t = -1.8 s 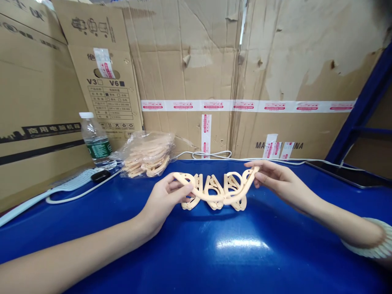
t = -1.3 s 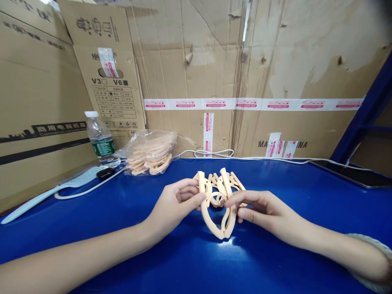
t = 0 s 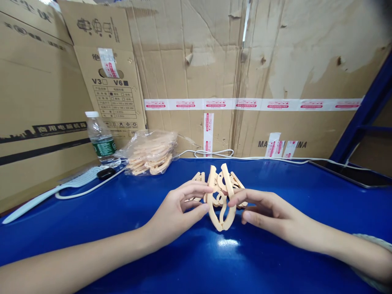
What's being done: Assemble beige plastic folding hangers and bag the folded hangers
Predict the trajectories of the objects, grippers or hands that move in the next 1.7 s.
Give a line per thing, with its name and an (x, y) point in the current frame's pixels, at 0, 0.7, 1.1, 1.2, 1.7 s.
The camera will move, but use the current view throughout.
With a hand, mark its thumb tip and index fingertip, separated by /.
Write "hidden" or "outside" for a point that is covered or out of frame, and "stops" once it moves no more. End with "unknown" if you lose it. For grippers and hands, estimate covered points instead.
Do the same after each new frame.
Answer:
beige folding hanger: (221, 200) (259, 174) (260, 191) (259, 193) (256, 192)
left hand: (212, 206)/(217, 193) (213, 221)/(225, 191) (212, 221)/(226, 197) (212, 222)/(226, 198) (212, 229)/(224, 205)
right hand: (241, 213)/(228, 208) (261, 171)/(258, 175) (260, 191)/(259, 189) (260, 192)/(258, 190) (247, 204)/(238, 186)

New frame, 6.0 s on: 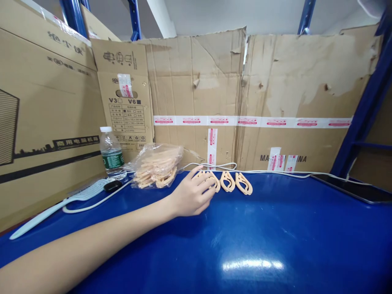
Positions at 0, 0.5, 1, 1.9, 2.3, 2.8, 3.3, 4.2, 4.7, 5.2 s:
beige folding hanger: (244, 184) (244, 184) (244, 184) (244, 184) (244, 184) (245, 184) (252, 190) (276, 217) (246, 213) (249, 217)
clear plastic bag: (160, 155) (163, 158) (236, 211) (227, 212) (232, 213) (236, 219) (238, 221) (232, 218) (233, 220) (239, 227)
left hand: (211, 197)/(217, 190) (175, 164)/(179, 152) (219, 217)/(230, 201) (225, 232)/(220, 237) (240, 265)/(220, 240) (230, 218)/(233, 221) (229, 239)/(239, 239) (228, 234)/(241, 221) (228, 235)/(242, 219) (236, 255)/(255, 236)

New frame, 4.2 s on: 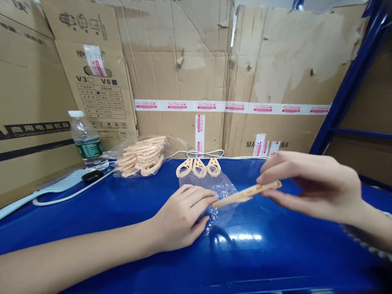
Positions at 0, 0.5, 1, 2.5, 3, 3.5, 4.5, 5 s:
beige folding hanger: (246, 194) (223, 194) (227, 197) (220, 193) (221, 191) (226, 191) (218, 195) (218, 195)
beige folding hanger: (214, 167) (214, 167) (214, 167) (214, 167) (214, 167) (214, 167) (216, 166) (240, 166)
clear plastic bag: (211, 200) (212, 201) (216, 207) (211, 221) (213, 223) (216, 222) (222, 213) (220, 220)
left hand: (207, 214)/(219, 202) (207, 215)/(220, 200) (212, 232)/(230, 213) (211, 233)/(216, 196) (215, 235)/(218, 195) (217, 236)/(219, 195) (200, 232)/(212, 232) (204, 254)/(217, 232)
right hand: (265, 192)/(263, 188) (230, 221)/(227, 220) (235, 233)/(231, 231) (228, 227)/(222, 218) (229, 221)/(228, 217) (230, 222)/(228, 222) (227, 168)/(216, 168) (258, 163)/(249, 161)

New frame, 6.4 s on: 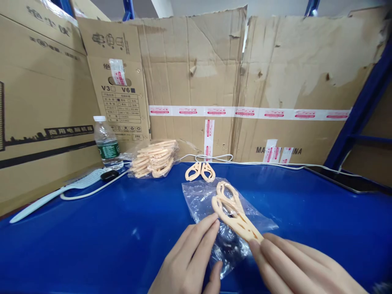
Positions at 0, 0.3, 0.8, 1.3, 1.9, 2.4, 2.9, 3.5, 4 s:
beige folding hanger: (236, 219) (203, 209) (199, 201) stops
beige folding hanger: (208, 172) (208, 172) (208, 172) (217, 174) (264, 173) (254, 203) (243, 240) (225, 197) (224, 194)
clear plastic bag: (222, 220) (221, 211) (223, 221) (222, 223) (223, 220) stops
left hand: (209, 256)/(221, 224) (206, 256)/(221, 225) (209, 255)/(221, 229) (208, 254)/(218, 232) (212, 253)/(223, 235) (211, 251)/(223, 233) (200, 249)/(219, 216) (197, 252)/(220, 218) (199, 252)/(221, 224)
right hand: (260, 257)/(247, 258) (224, 249)/(214, 239) (224, 176)/(216, 181) (229, 174)/(220, 171) (286, 167)/(283, 159) unknown

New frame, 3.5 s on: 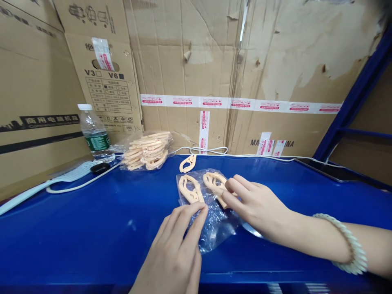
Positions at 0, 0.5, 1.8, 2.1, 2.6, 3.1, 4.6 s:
beige folding hanger: (220, 186) (220, 186) (220, 186) (220, 186) (220, 186) (220, 186) (224, 199)
beige folding hanger: (191, 190) (191, 190) (191, 190) (191, 190) (191, 190) (191, 190) (197, 208)
beige folding hanger: (217, 187) (216, 184) (216, 184) (216, 184) (216, 184) (216, 184) (221, 196)
beige folding hanger: (187, 163) (187, 163) hidden (202, 199) (190, 190) (190, 190) (194, 205)
clear plastic bag: (211, 210) (214, 208) (214, 206) (208, 202) (213, 210) (209, 198) (213, 212)
left hand: (189, 240)/(212, 207) (191, 240)/(212, 213) (192, 235)/(209, 205) (191, 235)/(205, 205) (173, 242)/(192, 216) (185, 227)/(193, 206) (184, 244)/(199, 240)
right hand: (230, 197)/(225, 199) (212, 161)/(204, 160) unknown

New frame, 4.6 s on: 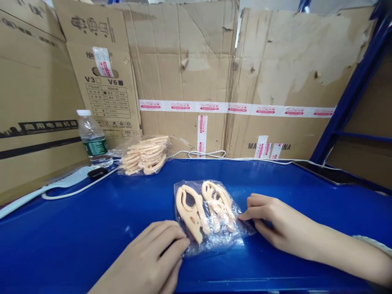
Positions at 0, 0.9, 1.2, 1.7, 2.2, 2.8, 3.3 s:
beige folding hanger: (219, 204) (207, 214) (206, 214) (206, 214) (206, 214) (219, 214) (249, 206)
beige folding hanger: (192, 213) (195, 191) (196, 191) (196, 191) (193, 193) (195, 200) (222, 206)
beige folding hanger: (217, 201) (206, 209) (206, 209) (205, 209) (206, 209) (220, 209) (249, 201)
beige folding hanger: (190, 210) (195, 188) (195, 187) (196, 187) (193, 189) (195, 196) (220, 201)
clear plastic bag: (209, 217) (208, 206) (207, 206) (204, 206) (201, 207) (207, 208) (235, 207)
left hand: (179, 251)/(195, 247) (207, 174)/(218, 175) (205, 175)/(215, 177) (206, 172)/(209, 176) (202, 176)/(203, 182) (186, 181)/(202, 186) (208, 222)/(214, 193)
right hand: (257, 219)/(240, 224) (226, 164)/(218, 164) (235, 212)/(230, 191) (239, 210)/(229, 214) (236, 218)/(228, 220) (250, 209)/(239, 210) (260, 211)/(248, 192)

